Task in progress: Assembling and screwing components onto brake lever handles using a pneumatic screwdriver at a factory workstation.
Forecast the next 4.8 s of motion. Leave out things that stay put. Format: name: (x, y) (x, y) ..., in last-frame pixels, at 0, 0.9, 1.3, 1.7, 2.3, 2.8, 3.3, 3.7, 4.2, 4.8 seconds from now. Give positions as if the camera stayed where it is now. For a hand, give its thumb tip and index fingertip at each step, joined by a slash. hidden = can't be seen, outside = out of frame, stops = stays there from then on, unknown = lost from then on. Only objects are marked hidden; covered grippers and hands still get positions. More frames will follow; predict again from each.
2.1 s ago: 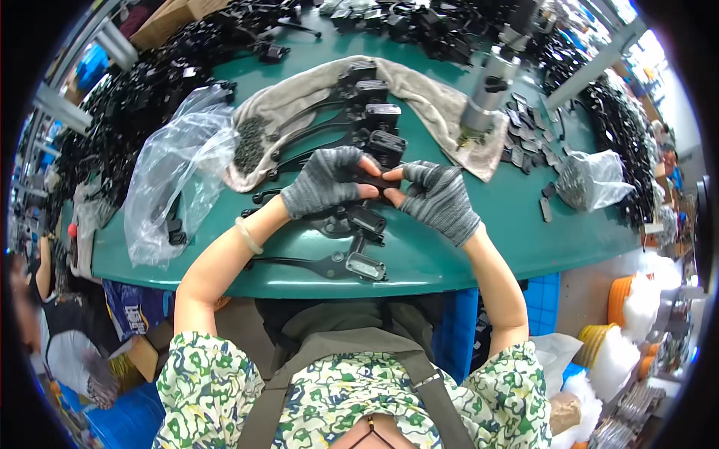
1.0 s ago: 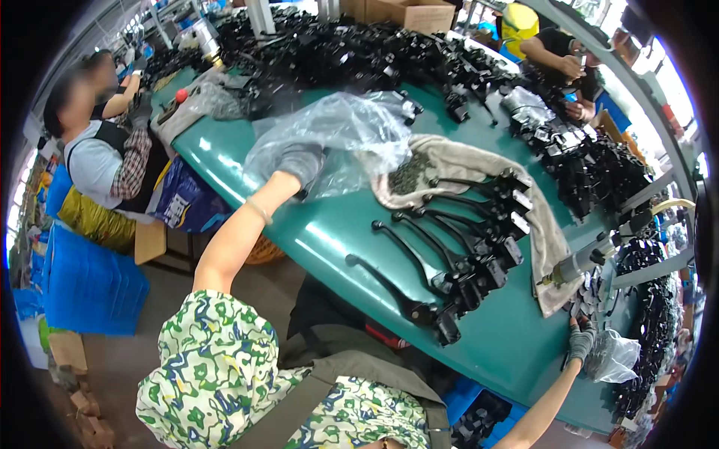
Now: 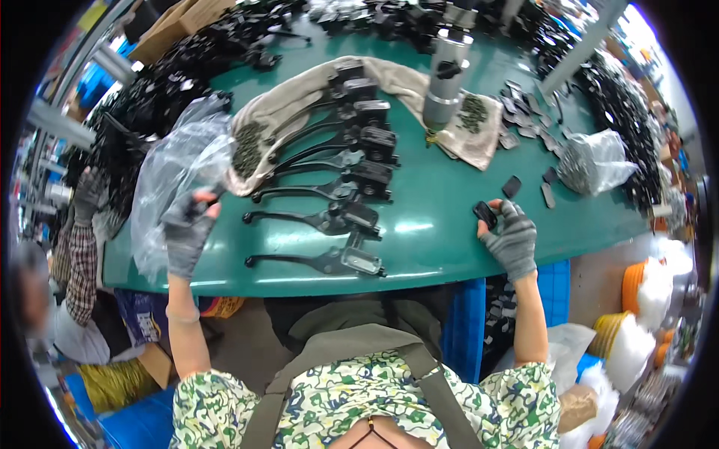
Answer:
black reservoir cover plate: (485, 213) (439, 205) (358, 210) (357, 213) (359, 207) stops
black reservoir cover plate: (512, 186) (512, 186) (512, 186) (512, 186) (507, 206) (510, 205) (509, 205) (465, 200) (464, 205) (464, 217)
black rubber gasket: (208, 199) (367, 215) hidden hidden hidden hidden hidden hidden hidden hidden
black rubber gasket: hidden hidden hidden hidden hidden hidden (198, 231) (217, 215) (218, 212) (374, 254)
left hand: (215, 212)/(210, 202) (356, 222)/(362, 207) (359, 226)/(360, 196) (348, 223)/(346, 200) (252, 140)/(256, 136) (196, 221)/(196, 220) (191, 221)/(191, 216) (217, 215)/(217, 206) (221, 223)/(217, 214) (368, 265)/(371, 254)
right hand: (481, 225)/(491, 208) (442, 225)/(448, 200) (372, 224)/(369, 206) (444, 191)/(444, 182) (510, 217)/(507, 192) (514, 215)/(514, 198) (513, 216)/(517, 206) (467, 207)/(473, 192) (468, 230)/(479, 198) (464, 228)/(474, 214)

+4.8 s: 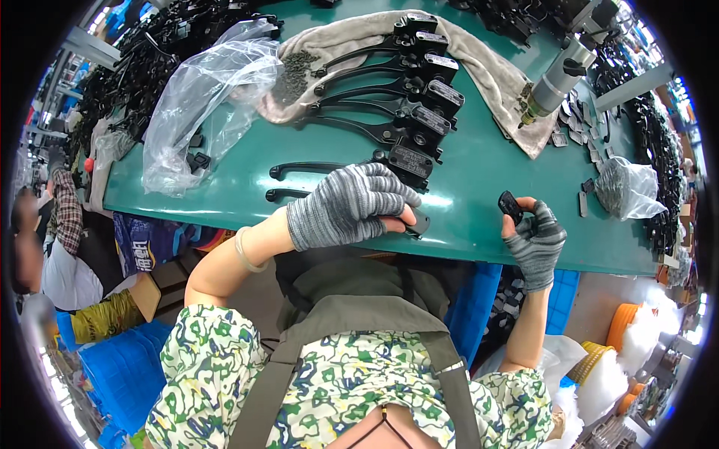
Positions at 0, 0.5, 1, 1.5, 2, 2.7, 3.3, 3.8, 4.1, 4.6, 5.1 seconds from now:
black reservoir cover plate: (510, 207) (401, 209) (406, 213) stops
left hand: (403, 233)/(409, 221) (395, 227)/(394, 194) (292, 99)/(295, 86) (321, 59)/(327, 62) (314, 73)/(318, 66) (355, 27)/(351, 23) (415, 27)/(409, 23) (341, 32)/(344, 26) (307, 76)/(316, 70) (315, 73)/(317, 66) (393, 34)/(394, 30)
right hand: (506, 218)/(519, 206) (409, 228)/(411, 210) (531, 150)/(530, 138) (527, 129)/(530, 122) (471, 19)/(464, 19) (436, 20)/(436, 25) (435, 23)/(435, 27) (487, 47)/(488, 43) (525, 112)/(524, 112) (528, 100)/(525, 98) (449, 41)/(448, 34)

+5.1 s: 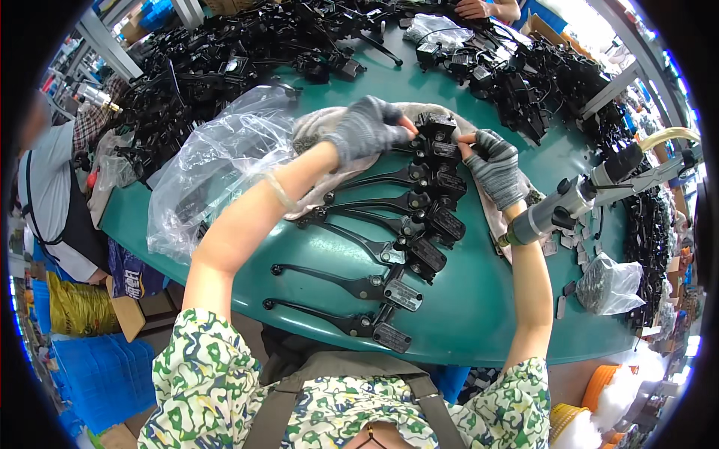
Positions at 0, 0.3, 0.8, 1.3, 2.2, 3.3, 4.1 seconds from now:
left hand: (408, 136)/(410, 130) (436, 140)/(444, 131) (442, 145)/(443, 144) (342, 142)/(346, 137) (361, 150)/(356, 148) (442, 177)/(440, 171) (326, 167)/(327, 161)
right hand: (462, 146)/(462, 138) (461, 157)/(461, 146) (455, 164)/(460, 150) (519, 183)/(520, 176) (539, 192)/(537, 185) (461, 190)/(462, 177) (527, 225)/(531, 221)

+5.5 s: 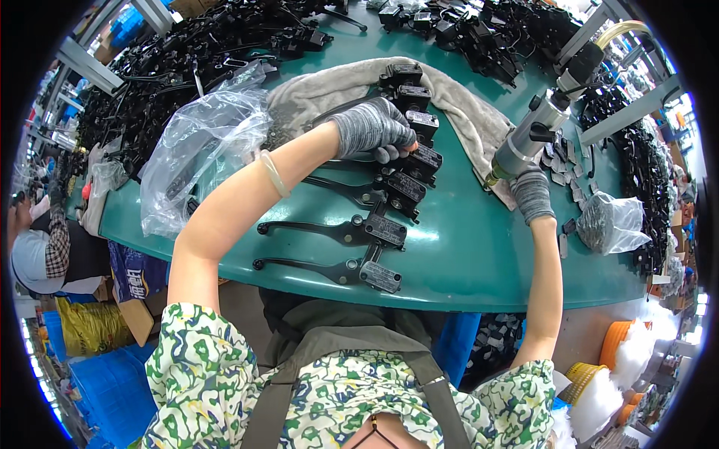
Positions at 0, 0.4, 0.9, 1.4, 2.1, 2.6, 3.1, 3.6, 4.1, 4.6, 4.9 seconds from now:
left hand: (413, 146)/(414, 152) (408, 147)/(411, 142) (413, 150)/(413, 153) (418, 153)/(423, 148) (298, 130)/(296, 130) (309, 120)/(310, 108) (389, 167)/(393, 167) (411, 179)/(412, 175) (409, 184)/(414, 181) (324, 131)/(327, 122) (304, 114)/(304, 104)
right hand: (509, 169)/(515, 170) (511, 180)/(511, 174) (444, 150)/(443, 157) (437, 150)/(439, 154) (509, 167)/(516, 160) (516, 166)/(519, 158) (461, 200)/(458, 194) (433, 179)/(432, 183) (440, 187)/(438, 180) (510, 174)/(509, 167) (511, 167)/(515, 158)

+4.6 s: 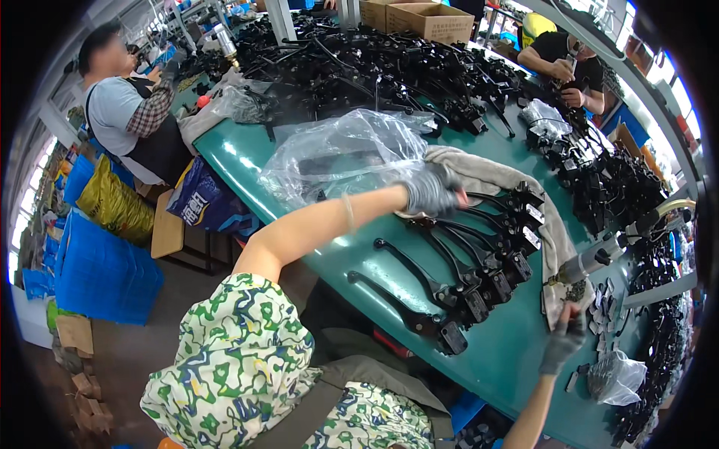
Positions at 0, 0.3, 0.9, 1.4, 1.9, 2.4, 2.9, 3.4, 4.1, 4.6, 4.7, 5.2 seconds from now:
left hand: (461, 207)/(463, 200) (445, 181)/(448, 173) (434, 175)/(437, 171) (467, 190)/(463, 189) (474, 297)/(469, 296) (474, 297)/(476, 293) (476, 301)/(477, 298) (449, 194)/(455, 185) (450, 163)/(457, 156) (439, 163)/(436, 158) (441, 159)/(439, 156) (445, 300)/(444, 301)
right hand: (565, 309)/(566, 303) (563, 304)/(569, 298) (564, 299)/(575, 295) (499, 319)/(493, 318) (490, 309)/(486, 309) (486, 310)/(484, 309) (597, 292)/(593, 287) (586, 261)/(589, 251) (568, 302)/(575, 295) (567, 306)/(572, 303) (571, 308)/(575, 305) (475, 347)/(469, 345)

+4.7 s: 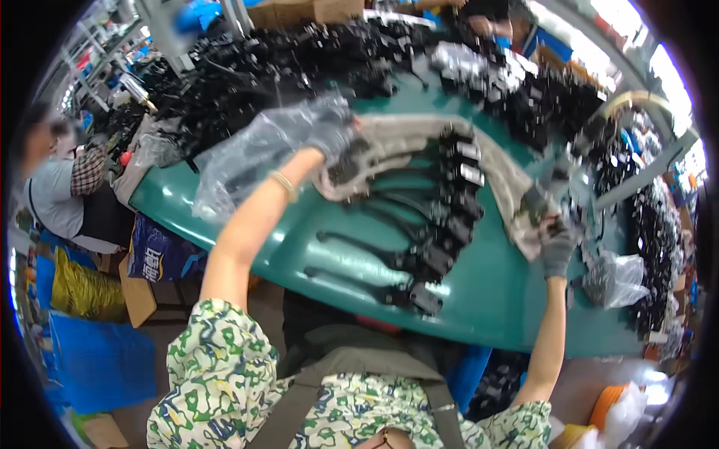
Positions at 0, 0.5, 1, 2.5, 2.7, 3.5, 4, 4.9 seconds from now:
silver pneumatic screwdriver: (550, 185) (550, 185) (550, 185) (550, 185) (550, 185) (553, 109) (507, 77) (504, 77)
left hand: (358, 128)/(356, 125) (403, 263)/(404, 264) (418, 292)/(419, 285) (408, 300)/(419, 287) (402, 295)/(412, 280) (459, 138)/(460, 129) stops
right hand: (544, 225)/(546, 222) (455, 298)/(449, 297) (443, 295)/(442, 289) (440, 315)/(456, 296) (512, 250)/(553, 232) (525, 112)/(530, 99) (484, 79)/(488, 72) (483, 80)/(485, 73)

